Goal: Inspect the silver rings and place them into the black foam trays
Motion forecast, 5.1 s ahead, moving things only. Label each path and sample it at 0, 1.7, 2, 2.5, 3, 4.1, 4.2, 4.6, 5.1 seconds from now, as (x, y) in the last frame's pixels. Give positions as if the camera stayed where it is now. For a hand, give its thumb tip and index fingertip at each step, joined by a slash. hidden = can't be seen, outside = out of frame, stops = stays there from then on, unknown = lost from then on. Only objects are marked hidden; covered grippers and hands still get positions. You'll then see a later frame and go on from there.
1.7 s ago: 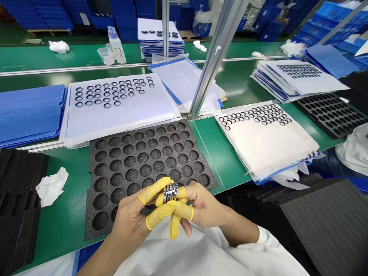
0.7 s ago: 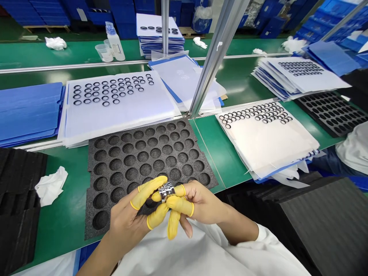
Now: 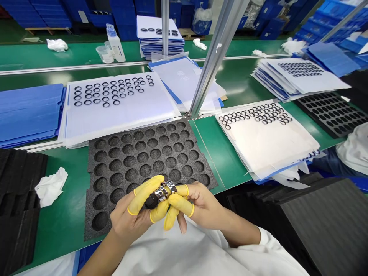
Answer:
bunch of silver rings: (166, 190) (164, 191) (163, 192) (162, 193) (157, 194) (156, 192) (156, 192) (158, 196) (158, 198)
left hand: (157, 193)/(149, 185) (158, 204)/(160, 173) (160, 199)/(161, 175) (160, 204)/(159, 178) (159, 202)/(155, 178) (161, 199)/(154, 174) (162, 200)/(152, 172) (162, 205)/(146, 174) (162, 206)/(151, 175)
right hand: (172, 194)/(164, 212) (162, 206)/(149, 209) (163, 209)/(156, 218) (161, 214)/(152, 219) (161, 207)/(159, 218) (160, 201)/(167, 215) (159, 204)/(164, 215) (165, 209)/(146, 214) (153, 210)/(141, 214)

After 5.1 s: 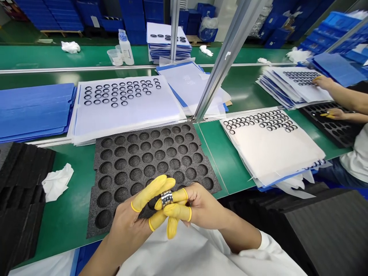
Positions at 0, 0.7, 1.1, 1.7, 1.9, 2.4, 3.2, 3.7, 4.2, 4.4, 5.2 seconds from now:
bunch of silver rings: (167, 199) (165, 196) (166, 197) (168, 194) (169, 193) (169, 192) (171, 200) (171, 196) (171, 194) (169, 193) (174, 181)
left hand: (168, 207)/(161, 176) (167, 209)/(164, 182) (169, 207)/(169, 184) (167, 202)/(171, 184) (168, 202)/(171, 182) (170, 201)/(170, 182) (167, 206)/(175, 190) (164, 207)/(160, 179) (161, 211)/(162, 184) (154, 203)/(161, 188) (159, 195)/(159, 186)
right hand: (163, 210)/(149, 214) (166, 215)/(160, 213) (162, 230)/(153, 220) (169, 205)/(165, 222) (168, 204)/(169, 221) (169, 204)/(162, 218) (174, 212)/(176, 228) (170, 210)/(160, 221) (167, 208)/(150, 207) (167, 203)/(154, 207) (170, 191)/(169, 195)

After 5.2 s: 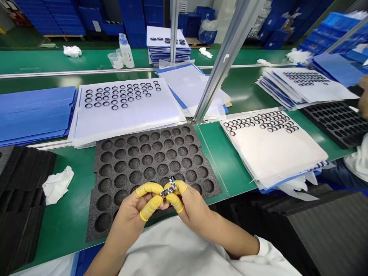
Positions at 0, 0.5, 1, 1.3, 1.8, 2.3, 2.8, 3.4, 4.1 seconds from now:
bunch of silver rings: (173, 184) (177, 182) (177, 181) (175, 181) (170, 180) (179, 174) (182, 175) (183, 175) (178, 176)
silver ring: (166, 192) (166, 195) (168, 191) (168, 189) (167, 187) (171, 187) stops
left hand: (158, 198)/(158, 189) (163, 204)/(160, 198) (171, 204)/(168, 195) (170, 202)/(166, 191) (168, 198)/(165, 189) (168, 198)/(170, 191) (169, 197)/(171, 191) (169, 198)/(170, 193) (169, 199)/(170, 191)
right hand: (169, 194)/(168, 198) (171, 188)/(162, 190) (169, 185)/(167, 196) (170, 185)/(171, 195) (166, 183)/(172, 199) (172, 178)/(167, 188) (174, 178)/(165, 184) (173, 179)/(168, 187) (171, 179)/(168, 191)

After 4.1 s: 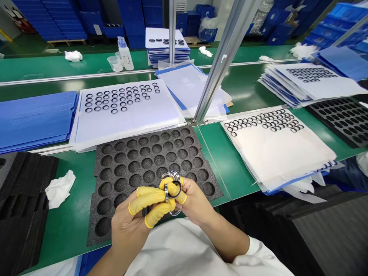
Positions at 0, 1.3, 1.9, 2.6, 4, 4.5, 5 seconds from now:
bunch of silver rings: (174, 182) (179, 202) (180, 205) (180, 204) (180, 204) (186, 195) (185, 190)
left hand: (165, 205)/(165, 198) (155, 195)/(159, 182) (166, 210)/(164, 184) (168, 207)/(170, 187) (167, 205)/(166, 181) (158, 198)/(160, 188) (159, 199)/(160, 191)
right hand: (166, 186)/(165, 197) (161, 212)/(171, 213) (162, 213)/(170, 214) (163, 211)/(168, 210) (164, 208)/(169, 211) (169, 202)/(168, 194) (169, 200)/(172, 192)

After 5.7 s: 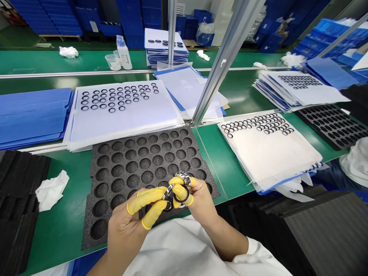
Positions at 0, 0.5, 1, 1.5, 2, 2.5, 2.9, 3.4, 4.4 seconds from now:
bunch of silver rings: (184, 186) (173, 176) (159, 182) (161, 174) (143, 183) (151, 186) (162, 186) (166, 207) (167, 185)
silver ring: (168, 192) (139, 181) (112, 179) outside hidden hidden hidden hidden hidden
silver ring: hidden hidden hidden hidden hidden (139, 197) (150, 191) (139, 187) (133, 165)
silver ring: hidden hidden hidden hidden hidden hidden hidden (160, 180) (161, 164)
left hand: (161, 205)/(161, 196) (131, 187)/(135, 187) (99, 188)/(111, 191) outside unknown
right hand: (170, 192)/(165, 188) (157, 179)/(161, 177) (151, 181)/(158, 185) (153, 178)/(158, 180) (141, 179)/(140, 190) (148, 188)/(150, 204) (157, 182)/(160, 197) (167, 178)/(169, 188) (166, 160)/(168, 171)

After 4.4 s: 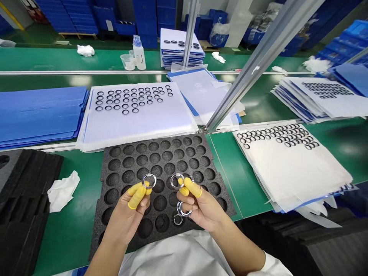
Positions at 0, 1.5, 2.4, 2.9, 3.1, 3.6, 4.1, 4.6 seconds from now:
bunch of silver rings: (185, 208) (195, 208) (206, 235) (200, 232) (203, 230) (204, 243) (225, 223) hidden
silver ring: (149, 181) (145, 150) (155, 149) stops
silver ring: (178, 181) (187, 177) (195, 203) (186, 205) (182, 205) (175, 207) (92, 203) (140, 233)
silver ring: hidden (204, 181) (214, 199) (200, 192) (203, 192) (191, 207) (221, 192) (205, 210)
left hand: (147, 188)/(144, 187) (145, 157)/(147, 156) (192, 211)/(189, 209) (183, 211)/(180, 214) (178, 212)/(175, 216) (169, 214)/(169, 218) (94, 210)/(89, 212) (128, 249)/(135, 242)
right hand: (186, 179)/(184, 188) (196, 181)/(191, 190) (208, 208)/(203, 218) (206, 196)/(194, 205) (204, 199)/(194, 207) (203, 213)/(191, 213) (228, 199)/(216, 197) (207, 214)/(203, 211)

